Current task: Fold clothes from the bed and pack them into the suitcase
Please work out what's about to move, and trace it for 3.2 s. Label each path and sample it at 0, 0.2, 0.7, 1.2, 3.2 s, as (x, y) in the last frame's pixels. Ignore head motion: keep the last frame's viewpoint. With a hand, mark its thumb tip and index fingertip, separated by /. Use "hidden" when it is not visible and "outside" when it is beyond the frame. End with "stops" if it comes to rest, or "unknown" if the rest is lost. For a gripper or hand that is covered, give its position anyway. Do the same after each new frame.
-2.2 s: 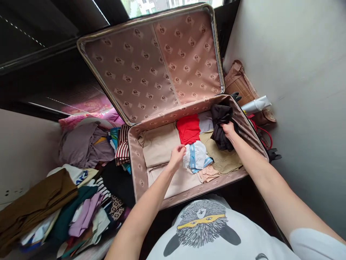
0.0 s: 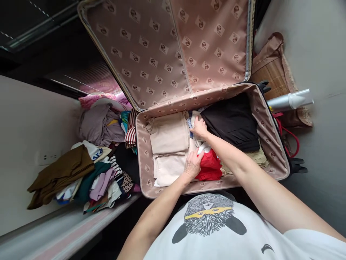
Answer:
red garment: (209, 166) (211, 167) (206, 175) (185, 193) (117, 127)
blue and white garment: (198, 142) (201, 142) (207, 137) (180, 170) (123, 142)
left hand: (197, 161)/(204, 151) (197, 165)/(204, 155) (197, 172)/(201, 164) (174, 197)/(170, 175) (216, 116)/(209, 113)
right hand: (187, 129)/(192, 119) (189, 125)/(195, 117) (205, 131)/(200, 125) (174, 183)/(167, 174) (283, 180)/(286, 155)

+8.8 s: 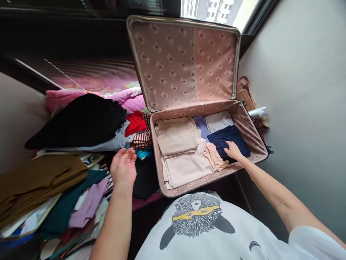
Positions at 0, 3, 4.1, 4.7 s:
left hand: (129, 152)/(128, 149) (171, 139)/(176, 142) unknown
right hand: (225, 147)/(223, 141) (191, 139)/(185, 138) (204, 143)/(203, 143) (187, 133)/(186, 130)

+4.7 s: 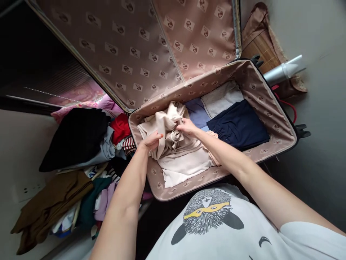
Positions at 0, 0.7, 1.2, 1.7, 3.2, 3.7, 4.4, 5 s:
folded beige trousers: (168, 130) (167, 128) (165, 127) (163, 125) (57, 138) (69, 150) stops
cream white garment: (185, 165) (185, 165) (185, 165) (185, 165) (185, 165) (185, 165) (187, 157) (184, 151)
right hand: (176, 129)/(175, 125) (186, 121)/(185, 113) unknown

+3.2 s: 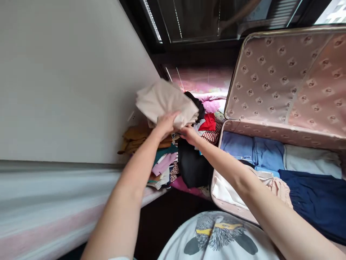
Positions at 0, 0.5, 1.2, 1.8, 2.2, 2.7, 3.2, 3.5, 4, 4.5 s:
folded beige trousers: (167, 103) (167, 114) stops
cream white garment: (230, 191) (230, 191) (238, 183) (238, 176) (245, 172) (250, 177) (260, 144) (185, 110) (191, 122) (191, 122)
peach ruffled garment: (278, 189) (278, 189) (278, 189) (278, 189) (278, 189) (278, 189) (278, 189) (279, 194) (280, 201) (250, 179)
small folded black garment: (246, 163) (246, 163) (246, 163) (246, 163) (246, 163) (246, 163) (246, 163) (246, 163) (246, 163) (229, 183)
right hand: (180, 129)/(180, 124) (241, 168)/(240, 158) (247, 191)/(240, 177) (245, 201)/(240, 183) (253, 183)/(249, 178) (258, 181)/(257, 181) (261, 126)/(256, 129) (173, 120)/(176, 112) (262, 192)/(271, 181) (254, 193)/(255, 172)

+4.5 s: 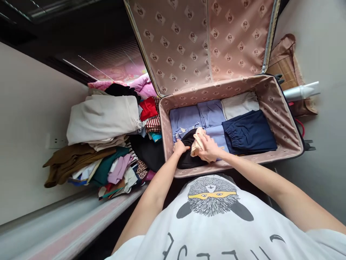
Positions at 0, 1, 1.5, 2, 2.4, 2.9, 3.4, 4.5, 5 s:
peach ruffled garment: (198, 142) (127, 155) (66, 114) (89, 111) stops
small folded black garment: (189, 152) (104, 184) (82, 143) (97, 134) (97, 134) (97, 134) (97, 134) (97, 134) hidden
folded navy trousers: (249, 133) (249, 133) (249, 133) (249, 133) (249, 133) (250, 130) (251, 130) (158, 134) (116, 130)
left hand: (189, 147)/(180, 138) (109, 193)/(108, 166) (38, 142)/(52, 138) (92, 156)/(78, 152) (194, 145)/(193, 133) (217, 141)/(214, 134) (246, 135)/(236, 134) (137, 152)/(133, 144) unknown
right hand: (203, 151)/(202, 135) (137, 184)/(98, 175) (70, 146)/(27, 133) (144, 121)/(139, 109) (218, 142)/(216, 136) (241, 143)/(242, 131) (253, 132)/(260, 124) (183, 127)/(170, 102) (130, 122)/(123, 108)

